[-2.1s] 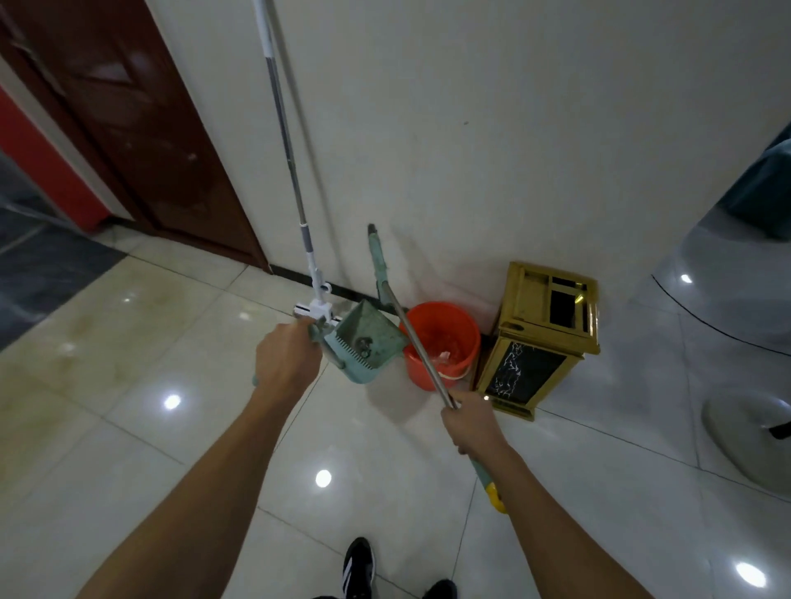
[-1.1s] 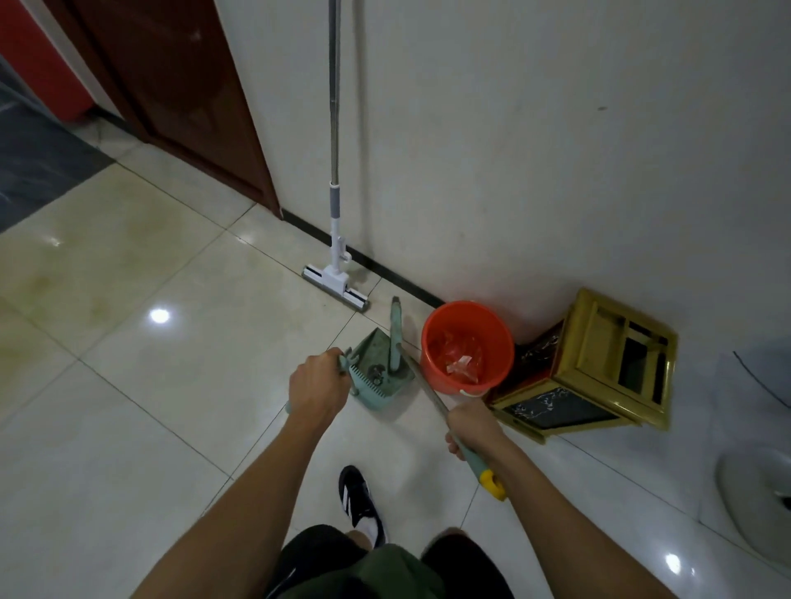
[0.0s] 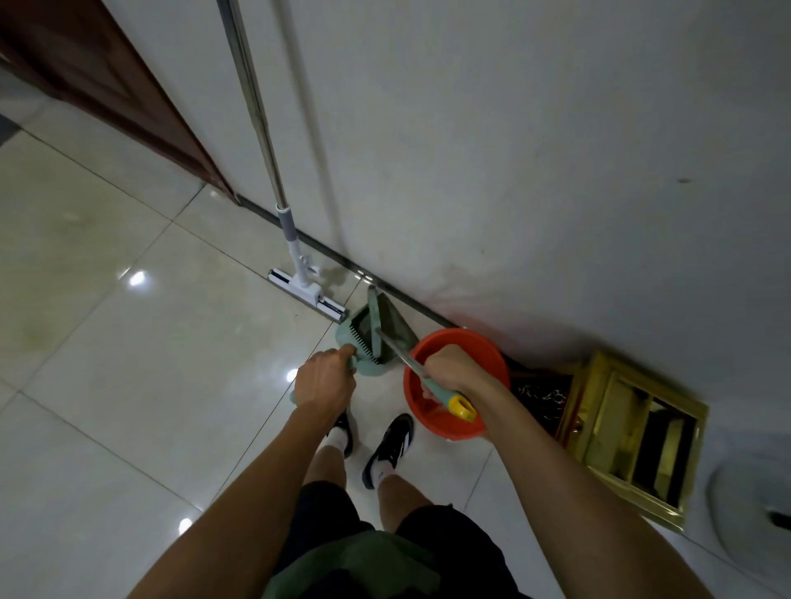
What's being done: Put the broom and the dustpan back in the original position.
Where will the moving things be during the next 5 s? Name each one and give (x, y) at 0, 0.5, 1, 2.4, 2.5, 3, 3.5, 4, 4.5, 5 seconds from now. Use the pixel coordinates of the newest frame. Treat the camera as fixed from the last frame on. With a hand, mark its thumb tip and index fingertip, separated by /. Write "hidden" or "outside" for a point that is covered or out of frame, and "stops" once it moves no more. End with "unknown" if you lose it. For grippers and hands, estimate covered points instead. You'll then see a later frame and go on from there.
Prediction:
green long-handled dustpan: (368, 337) (367, 313) (367, 313) (380, 327) (381, 328) (381, 328) (366, 313) (373, 308) (383, 334) (358, 336)
green broom with yellow tip: (405, 358) (391, 339) (386, 348) (391, 378) (394, 379) (391, 379) (354, 331) (367, 317) (370, 309) (349, 319)
left hand: (350, 367)/(352, 356) (375, 360)/(376, 348) (381, 378)/(381, 344) (393, 411)/(403, 382) (397, 409)/(402, 385) (393, 399)/(395, 376) (362, 354)/(365, 331) (373, 331)/(369, 320) (368, 328)/(365, 311) (269, 261)/(264, 240)
right hand: (427, 375)/(422, 384) (393, 339)/(400, 349) (380, 358)/(393, 360) (396, 411)/(410, 418) (395, 415)/(412, 423) (397, 381)/(409, 409) (423, 356)/(419, 359) (438, 347)/(443, 361) (446, 330)/(446, 343) (377, 220)/(385, 227)

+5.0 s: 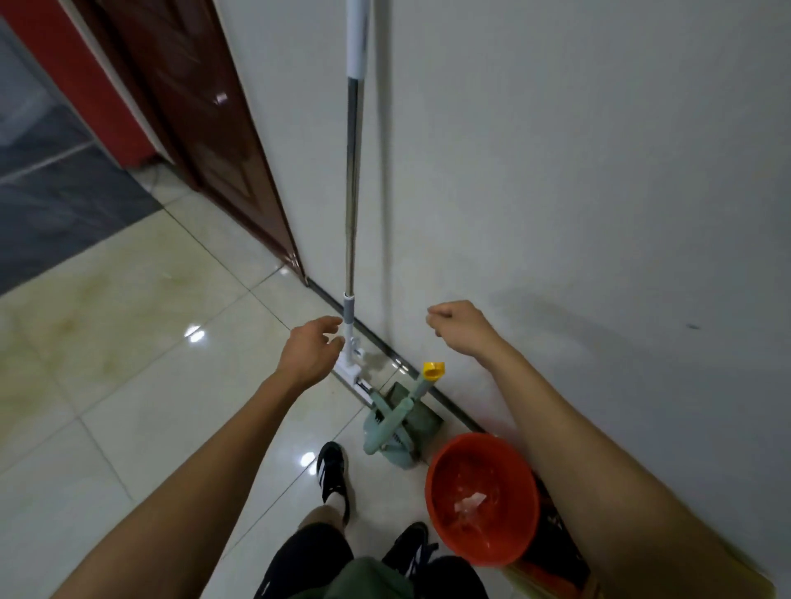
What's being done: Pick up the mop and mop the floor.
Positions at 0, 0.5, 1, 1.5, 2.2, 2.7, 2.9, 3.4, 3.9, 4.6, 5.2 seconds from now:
white sponge mop with steel pole: (352, 198) (352, 198) (372, 175) (283, 194) (83, 305) outside outside outside outside outside outside
left hand: (341, 337)/(339, 320) (328, 255)/(325, 243) (354, 222)/(357, 217) (285, 242)/(290, 237) (112, 351)/(114, 338) (15, 483)/(18, 466) (14, 523)/(17, 502) outside outside outside outside
right hand: (432, 319)/(436, 325) (351, 197)/(368, 200) (343, 164)/(348, 173) (248, 194)/(258, 194) (25, 330)/(27, 319) outside outside outside outside outside outside

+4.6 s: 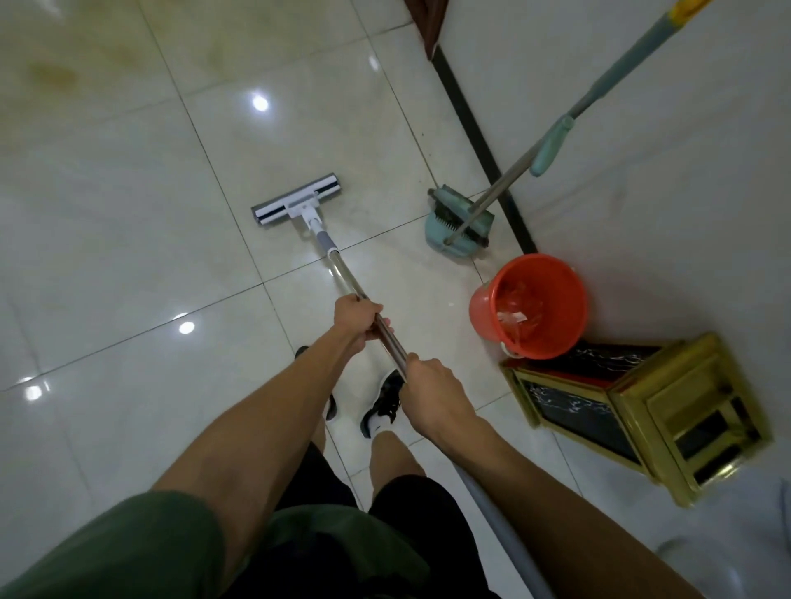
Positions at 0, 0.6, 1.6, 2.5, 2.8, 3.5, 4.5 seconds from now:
white sponge mop with steel pole: (381, 327) (300, 290) outside outside outside outside outside
left hand: (380, 312)/(375, 307) (304, 280)/(296, 277) outside outside outside outside outside
right hand: (414, 382)/(411, 372) (348, 332)/(343, 325) (6, 121)/(4, 125) outside outside outside outside

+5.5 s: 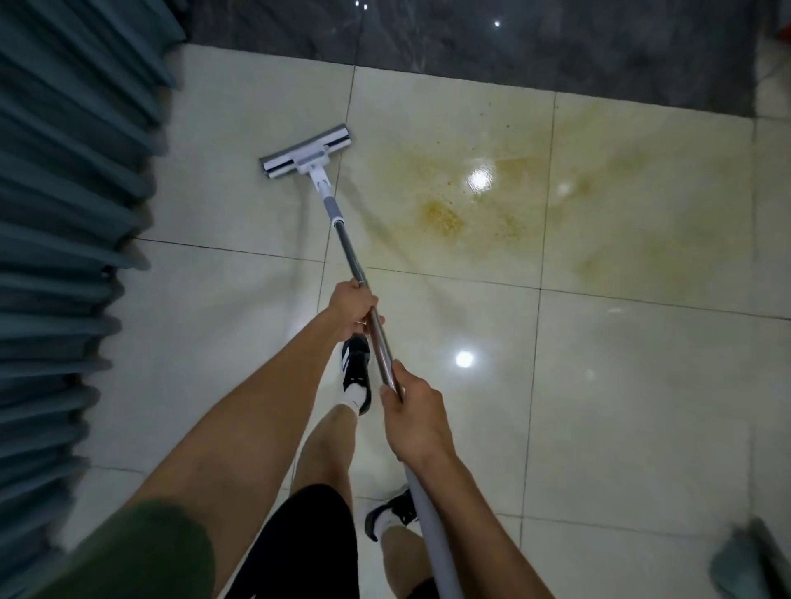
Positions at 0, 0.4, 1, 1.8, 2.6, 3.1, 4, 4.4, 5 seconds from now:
white sponge mop with steel pole: (374, 324) (415, 379) (345, 154) (361, 178) (428, 338) (433, 135) (497, 312) (535, 371) (550, 145)
left hand: (378, 308)/(373, 299) (413, 355)/(407, 342) (348, 144)/(345, 142) (369, 178)/(366, 177) (428, 317)/(427, 307) (434, 133)/(431, 125) (497, 312)/(489, 296) (532, 353)/(521, 339) (542, 141)/(538, 139)
right hand: (391, 391)/(385, 369) (435, 458)/(433, 425) (343, 168)/(348, 159) (361, 214)/(359, 204) (426, 402)/(438, 373) (433, 164)/(449, 141) (514, 385)/(523, 355) (550, 444)/(562, 406) (564, 165)/(572, 148)

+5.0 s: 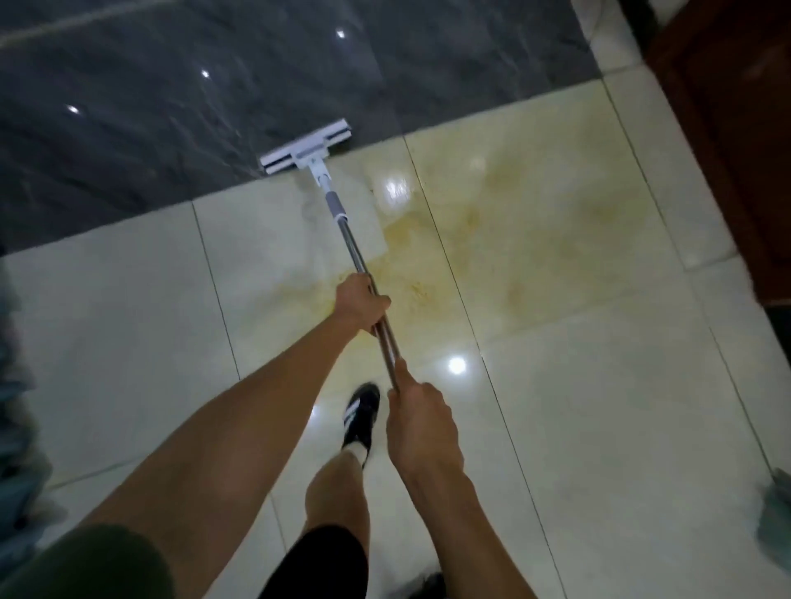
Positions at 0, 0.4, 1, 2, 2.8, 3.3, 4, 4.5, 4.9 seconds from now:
white sponge mop with steel pole: (382, 326) (396, 311) (578, 587) (481, 251) (568, 456) (613, 544) (566, 217) (596, 287) (665, 501)
left hand: (379, 299)/(374, 300) (397, 295)/(390, 289) (564, 549)/(549, 532) (474, 230)/(470, 217) (563, 434)/(546, 410) (594, 494)/(599, 488) (565, 203)/(552, 191) (591, 275)/(572, 255) (652, 471)/(624, 433)
right hand: (394, 383)/(399, 345) (419, 375)/(423, 340) outside (501, 287)/(504, 261) (614, 574)/(606, 524) outside (590, 250)/(589, 232) (631, 340)/(623, 318) outside/(704, 567)

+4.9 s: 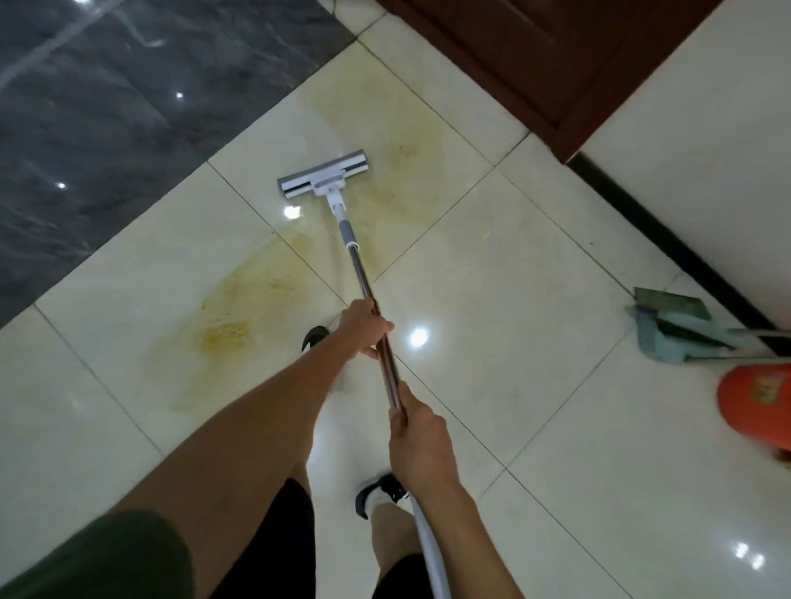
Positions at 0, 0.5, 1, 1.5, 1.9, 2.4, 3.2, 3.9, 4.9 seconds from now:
white sponge mop with steel pole: (383, 346) (387, 318) (330, 121) (342, 108) (421, 205) (504, 263) (425, 38) (536, 179) (539, 120)
left hand: (391, 330)/(374, 312) (386, 297)/(381, 288) (337, 120)/(332, 119) (352, 111)/(337, 106) (427, 205)/(406, 193) (495, 257)/(470, 239) (422, 45)/(414, 45) (532, 182)/(511, 176) (523, 123)/(505, 117)
right hand: (397, 405)/(398, 377) (395, 363)/(396, 336) (332, 125)/(336, 119) (353, 115)/(357, 111) (451, 236)/(447, 222) (553, 302)/(540, 280) (450, 33)/(447, 34) (581, 205)/(570, 196) (581, 118)/(570, 115)

